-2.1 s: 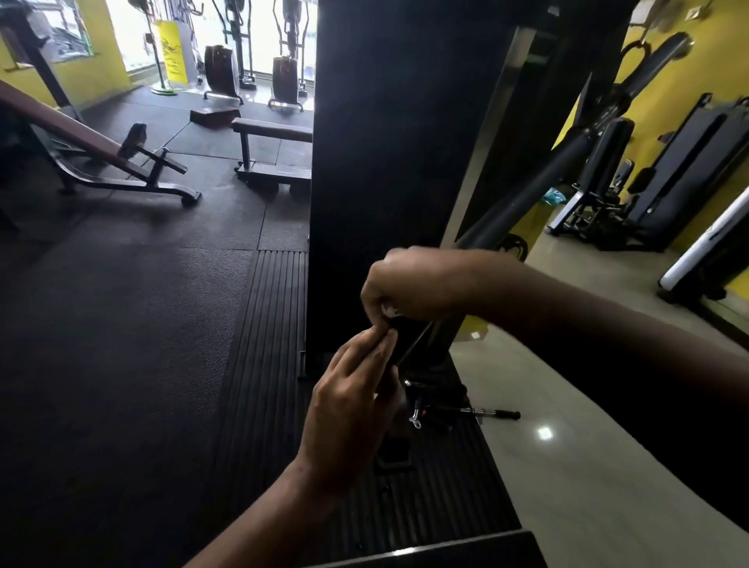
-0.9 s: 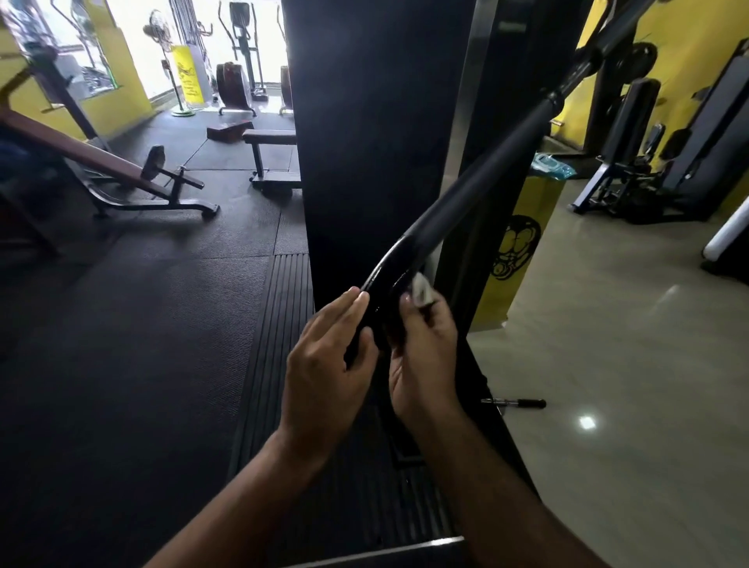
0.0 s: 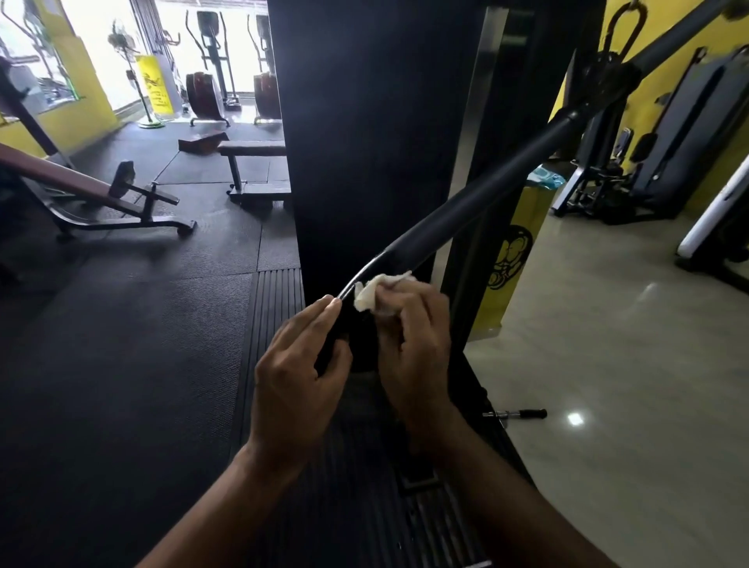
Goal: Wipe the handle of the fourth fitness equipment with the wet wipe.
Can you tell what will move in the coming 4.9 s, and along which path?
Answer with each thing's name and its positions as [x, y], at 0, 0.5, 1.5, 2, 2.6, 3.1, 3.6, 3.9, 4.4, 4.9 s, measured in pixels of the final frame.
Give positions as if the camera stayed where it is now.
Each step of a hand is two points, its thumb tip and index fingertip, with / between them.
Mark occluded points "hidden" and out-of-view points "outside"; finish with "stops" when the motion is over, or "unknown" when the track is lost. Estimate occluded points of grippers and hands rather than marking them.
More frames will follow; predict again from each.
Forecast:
white wet wipe: [377, 290] [364, 266] [385, 248] [398, 249] [411, 281] [436, 259] [417, 226] [396, 234] [396, 220] [424, 207]
black lat pulldown bar: [599, 100] [582, 93] [597, 96] [577, 90] [560, 95] [568, 97] [568, 91] stops
left hand: [338, 336]/[332, 300] [335, 320]/[329, 288] [379, 307]/[365, 283] [385, 299]/[376, 275] [370, 290]/[365, 264] [368, 287]/[363, 264] [374, 274]/[367, 251] [378, 271]/[370, 247] [387, 270]/[384, 241] [395, 273]/[396, 241]
right hand: [388, 295]/[387, 284] [379, 270]/[375, 258] [378, 249]/[382, 249] [404, 283]/[391, 259] [406, 276]/[397, 270] [428, 258]/[424, 258] [416, 239]/[417, 233] [408, 238]/[408, 228] [412, 212]/[404, 221] [419, 207]/[425, 219]

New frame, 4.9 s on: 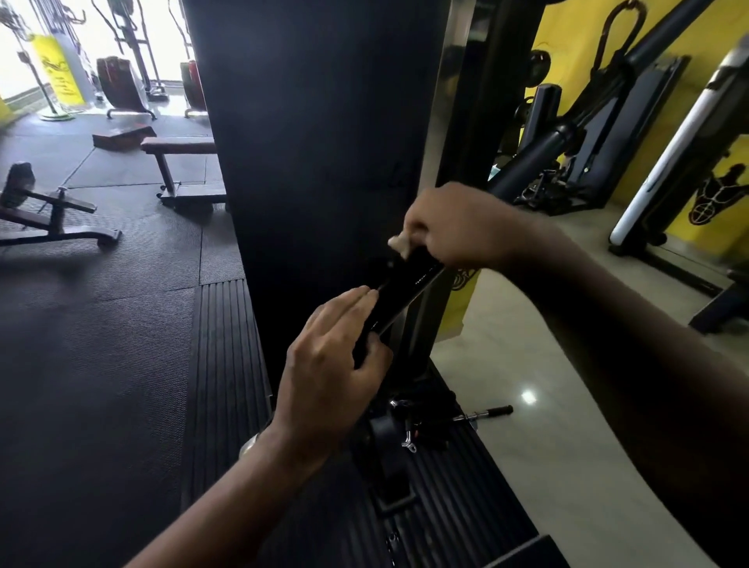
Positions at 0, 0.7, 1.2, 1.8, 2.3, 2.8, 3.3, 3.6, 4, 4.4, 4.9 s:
white wet wipe: [401, 244] [436, 293] [459, 274] [449, 222] [460, 201] [457, 206] [473, 236] [468, 229] [476, 218] [432, 207] [447, 166]
black lat pulldown bar: [593, 104] [593, 104] [593, 105] [616, 100] [627, 105] [614, 99] [606, 94] [598, 95] [601, 93] [592, 92] [579, 92]
left hand: [371, 334]/[370, 291] [380, 325]/[379, 287] [383, 312]/[385, 274] [385, 288]/[385, 262] [407, 292]/[396, 262] [411, 286]/[418, 247] [417, 272]/[413, 241] [404, 263]/[401, 234] [401, 258]/[399, 234] [395, 249]/[388, 232] [394, 238]/[390, 214]
right hand: [396, 245]/[403, 257] [428, 292]/[425, 277] [443, 271]/[436, 260] [449, 242]/[447, 232] [461, 213]/[457, 201] [466, 211]/[455, 203] [460, 246]/[460, 239] [450, 229]/[456, 219] [462, 224]/[465, 221] [455, 214]/[447, 206] [445, 169]/[433, 174]

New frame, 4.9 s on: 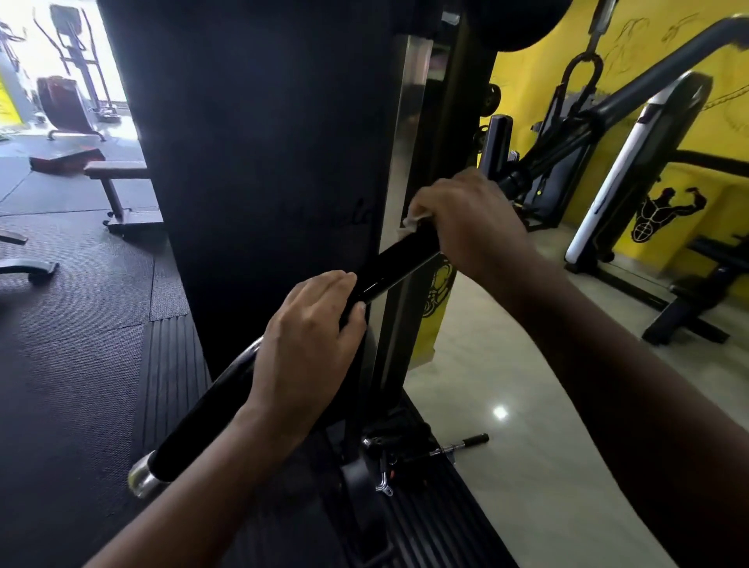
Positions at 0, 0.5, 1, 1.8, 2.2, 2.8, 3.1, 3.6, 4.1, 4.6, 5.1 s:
white wet wipe: [412, 220] [410, 224] [445, 222] [430, 259] [451, 252] [397, 222] [430, 196] [413, 190] [419, 194] [455, 171] [456, 226]
black lat pulldown bar: [552, 150] [544, 146] [561, 145] [589, 148] [579, 148] [567, 143] [568, 143] [562, 141] [566, 139] stops
left hand: [356, 305]/[350, 275] [365, 284]/[374, 252] [385, 263]/[383, 237] [396, 269]/[391, 246] [391, 261]/[385, 236] [379, 252]/[377, 227] [390, 244]/[383, 226] [388, 237]/[382, 214] [399, 235]/[396, 215] [415, 230]/[415, 209] [420, 225]/[417, 201]
right hand: [410, 224]/[397, 228] [425, 209]/[412, 213] [441, 242]/[438, 231] [423, 254]/[416, 233] [415, 263]/[417, 243] [427, 235]/[425, 219] [450, 211]/[443, 197] [436, 192]/[423, 185] [423, 188]/[411, 196] [477, 192]/[466, 175] [431, 234]/[437, 213]

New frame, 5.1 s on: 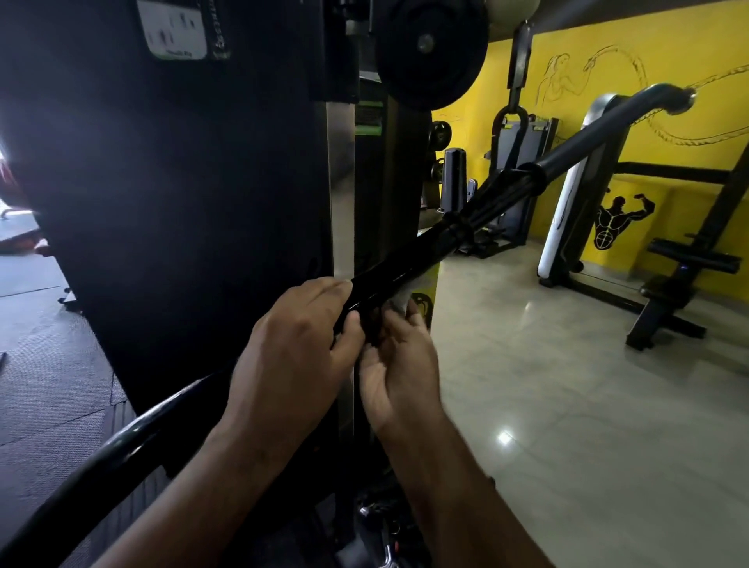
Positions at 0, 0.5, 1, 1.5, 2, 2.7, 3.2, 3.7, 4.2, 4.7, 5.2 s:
white wet wipe: [404, 299] [442, 273] [437, 257] [422, 231] [394, 241] [432, 224] [440, 265] [417, 287] [630, 261] [603, 197] [553, 202]
black lat pulldown bar: [497, 199] [504, 204] [501, 204] [495, 200] [510, 193] [505, 192] [496, 198] [497, 202] [518, 208] [475, 212] [474, 211]
left hand: [355, 316]/[350, 285] [354, 307]/[354, 277] [356, 300]/[350, 273] [354, 303]/[346, 274] [374, 304]/[366, 276] [388, 297]/[391, 270] [384, 299]/[384, 256] [384, 286]/[383, 242] [561, 252]/[555, 216] [542, 232]/[532, 189] [513, 238]/[518, 200]
right hand: [376, 313]/[382, 286] [414, 281]/[406, 264] [423, 273]/[428, 262] [433, 247]/[430, 235] [423, 225]/[412, 230] [435, 221]/[430, 216] [426, 260]/[432, 238] [418, 298]/[408, 281] [622, 264]/[610, 255] [589, 216]/[584, 209] [561, 228]/[555, 209]

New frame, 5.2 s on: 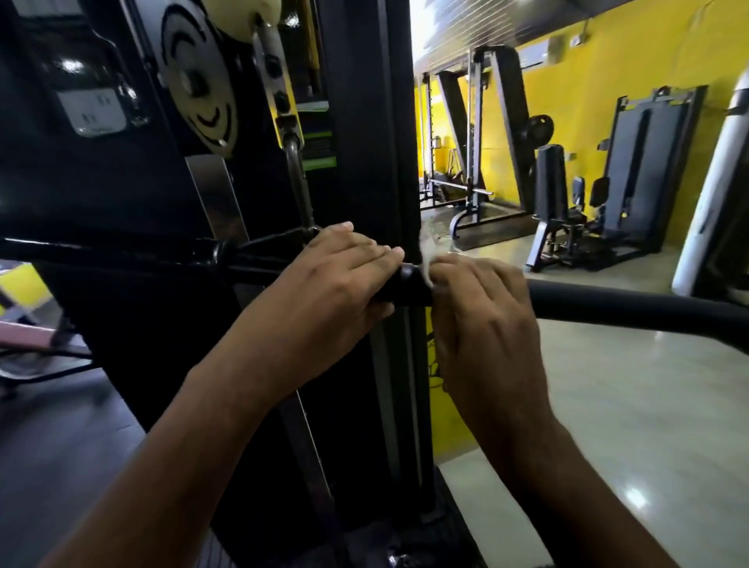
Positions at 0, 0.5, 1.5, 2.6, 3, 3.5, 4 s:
white wet wipe: [433, 252] [421, 247] [390, 294] [367, 237] [359, 245] [373, 277] [390, 240]
black lat pulldown bar: [310, 271] [321, 269] [295, 285] [272, 292] stops
left hand: [381, 302]/[390, 250] [397, 293]/[390, 246] [372, 275]/[360, 241] [361, 292]/[343, 250] [359, 296]/[346, 258] [353, 297]/[345, 248] [363, 286]/[348, 247]
right hand: [445, 291]/[441, 262] [431, 291]/[425, 251] [375, 293]/[377, 275] [385, 235]/[355, 247] [371, 243]/[349, 256] [382, 300]/[370, 282] [417, 225]/[374, 229]

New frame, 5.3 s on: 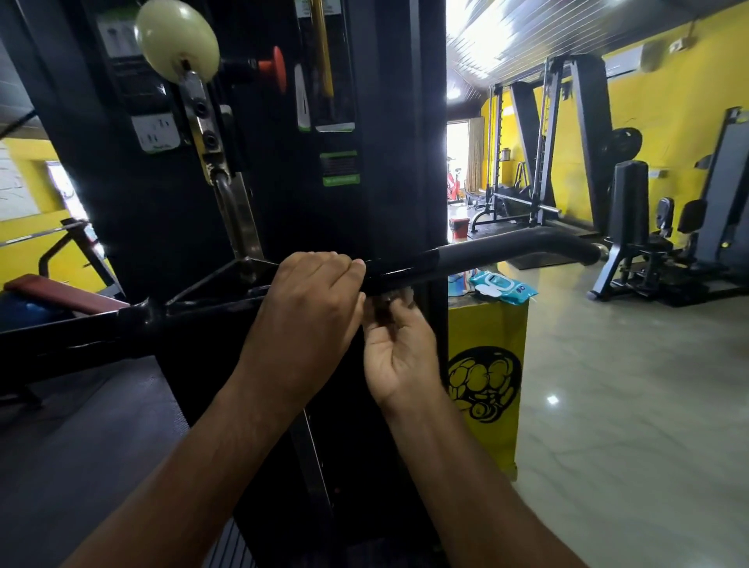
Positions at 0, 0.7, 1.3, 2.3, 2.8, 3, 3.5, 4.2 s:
white wet wipe: [396, 299] [405, 248] [444, 279] [450, 289] [474, 317] [480, 307] [472, 271] [456, 261]
black lat pulldown bar: [258, 306] [252, 304] [252, 302] [249, 301] [247, 305] [248, 305] [243, 307] [239, 306]
left hand: [356, 293]/[353, 263] [358, 296]/[356, 262] [384, 307]/[379, 285] [399, 305]/[385, 297] [399, 296]/[393, 275] [396, 291]/[393, 266] [392, 292]/[389, 262] [408, 297]/[399, 278]
right hand: [395, 295]/[400, 279] [427, 252]/[420, 241] [453, 281]/[430, 273] [453, 302]/[450, 287] [433, 314]/[440, 296] [463, 303]/[468, 288] [457, 290]/[469, 278] [496, 278]/[473, 258]

